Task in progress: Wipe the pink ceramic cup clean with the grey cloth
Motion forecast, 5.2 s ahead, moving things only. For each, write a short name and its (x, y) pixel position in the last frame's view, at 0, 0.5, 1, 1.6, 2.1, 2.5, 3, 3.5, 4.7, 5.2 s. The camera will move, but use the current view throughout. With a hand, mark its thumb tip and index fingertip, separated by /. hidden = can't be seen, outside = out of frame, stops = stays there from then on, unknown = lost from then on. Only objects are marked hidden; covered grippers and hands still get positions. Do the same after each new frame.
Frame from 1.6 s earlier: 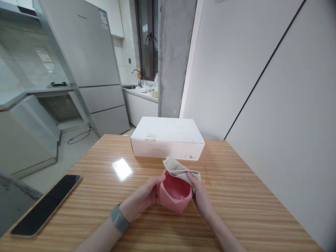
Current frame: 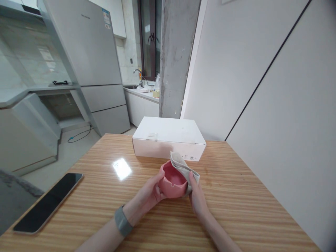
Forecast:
pink faceted ceramic cup: (173, 181) (177, 190) (180, 197) (175, 179) (178, 186) (184, 196) (180, 198) (177, 183) (176, 179) (180, 191)
left hand: (165, 172)/(174, 171) (163, 170)/(178, 180) (167, 174)/(179, 179) (164, 171)/(173, 166) (166, 172)/(177, 171) (169, 183)/(178, 183) (168, 176)/(179, 183) (167, 173)/(178, 169) (167, 172)/(176, 167) (165, 177)/(175, 178)
right hand: (189, 171)/(182, 165) (192, 169)/(184, 168) (194, 170)/(184, 169) (190, 170)/(185, 164) (194, 170)/(187, 165) (197, 171)/(188, 171) (193, 172)/(184, 170) (190, 170)/(184, 164) (190, 170)/(184, 163) (194, 171)/(187, 167)

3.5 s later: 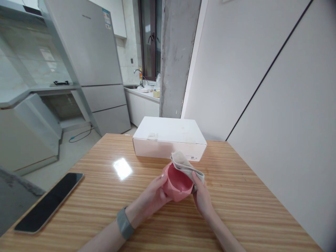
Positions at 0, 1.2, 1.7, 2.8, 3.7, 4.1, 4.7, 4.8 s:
pink faceted ceramic cup: (177, 183) (176, 179) (180, 192) (182, 189) (177, 182) (179, 192) (182, 188) (180, 183)
left hand: (168, 173)/(178, 169) (168, 173)/(176, 167) (166, 177)/(176, 178) (167, 173)/(180, 176) (171, 183)/(176, 174) (165, 172)/(180, 182) (167, 177)/(178, 176) (168, 178)/(178, 174)

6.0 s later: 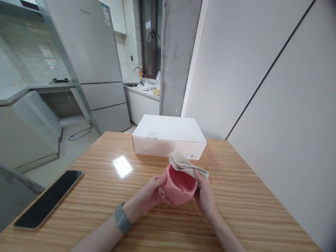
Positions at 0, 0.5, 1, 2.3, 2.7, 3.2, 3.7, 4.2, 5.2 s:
pink faceted ceramic cup: (180, 186) (176, 179) (178, 180) (170, 173) (174, 175) stops
left hand: (166, 176)/(174, 180) (167, 176)/(175, 174) (165, 170)/(176, 173) (158, 165)/(167, 162) (162, 167)/(180, 171) (162, 168)/(171, 167) (163, 169)/(164, 168) (163, 169)/(171, 165) (159, 168)/(164, 166)
right hand: (194, 168)/(187, 164) (193, 169)/(187, 165) (194, 168)/(188, 166) (194, 166)/(188, 164) (195, 170)/(184, 165) (191, 176)/(186, 167) (191, 173)/(185, 167) (196, 168)/(185, 163) unknown

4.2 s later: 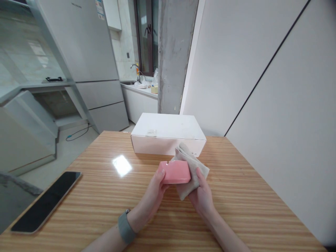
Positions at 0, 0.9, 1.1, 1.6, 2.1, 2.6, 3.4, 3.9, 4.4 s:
left hand: (164, 167)/(171, 163) (160, 167)/(164, 165) (163, 169)/(163, 162) (167, 171)/(164, 161) (171, 176)/(162, 159) (167, 171)/(166, 160) (170, 175)/(162, 158) (170, 177)/(167, 157) (171, 179)/(165, 157)

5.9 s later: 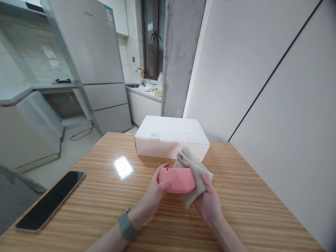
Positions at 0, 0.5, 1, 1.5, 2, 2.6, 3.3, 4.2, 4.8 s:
left hand: (170, 178)/(169, 164) (164, 166)/(172, 166) (164, 171)/(171, 164) (174, 181)/(167, 164) (166, 172)/(166, 162) (167, 176)/(171, 162) (171, 176)/(164, 159) (168, 173)/(171, 164) (163, 167)/(170, 167)
right hand: (201, 171)/(190, 166) (201, 173)/(193, 168) (202, 171)/(190, 167) (198, 176)/(189, 171) (200, 174)/(193, 169) (201, 175)/(191, 169) (195, 178)/(188, 173) (198, 173)/(187, 168) (195, 175)/(187, 170)

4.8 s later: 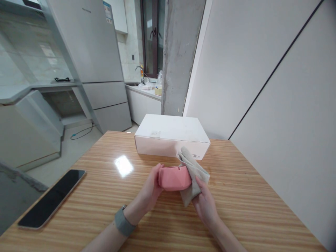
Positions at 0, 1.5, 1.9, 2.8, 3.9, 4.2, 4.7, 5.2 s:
pink faceted ceramic cup: (175, 178) (176, 178) (176, 179) (180, 175) (180, 176) (180, 178) (179, 184) (179, 189)
folded grey cloth: (193, 174) (195, 174) (194, 175) (200, 171) (199, 175) (198, 176) (197, 174) (195, 173)
left hand: (164, 165)/(170, 165) (171, 174)/(166, 161) (173, 178)/(170, 163) (167, 168)/(169, 161) (167, 167)/(173, 165) (170, 172)/(175, 164) (172, 172)/(180, 174) (171, 174)/(181, 179)
right hand: (196, 173)/(187, 168) (199, 172)/(191, 168) (200, 169)/(188, 165) (201, 174)/(196, 168) unknown

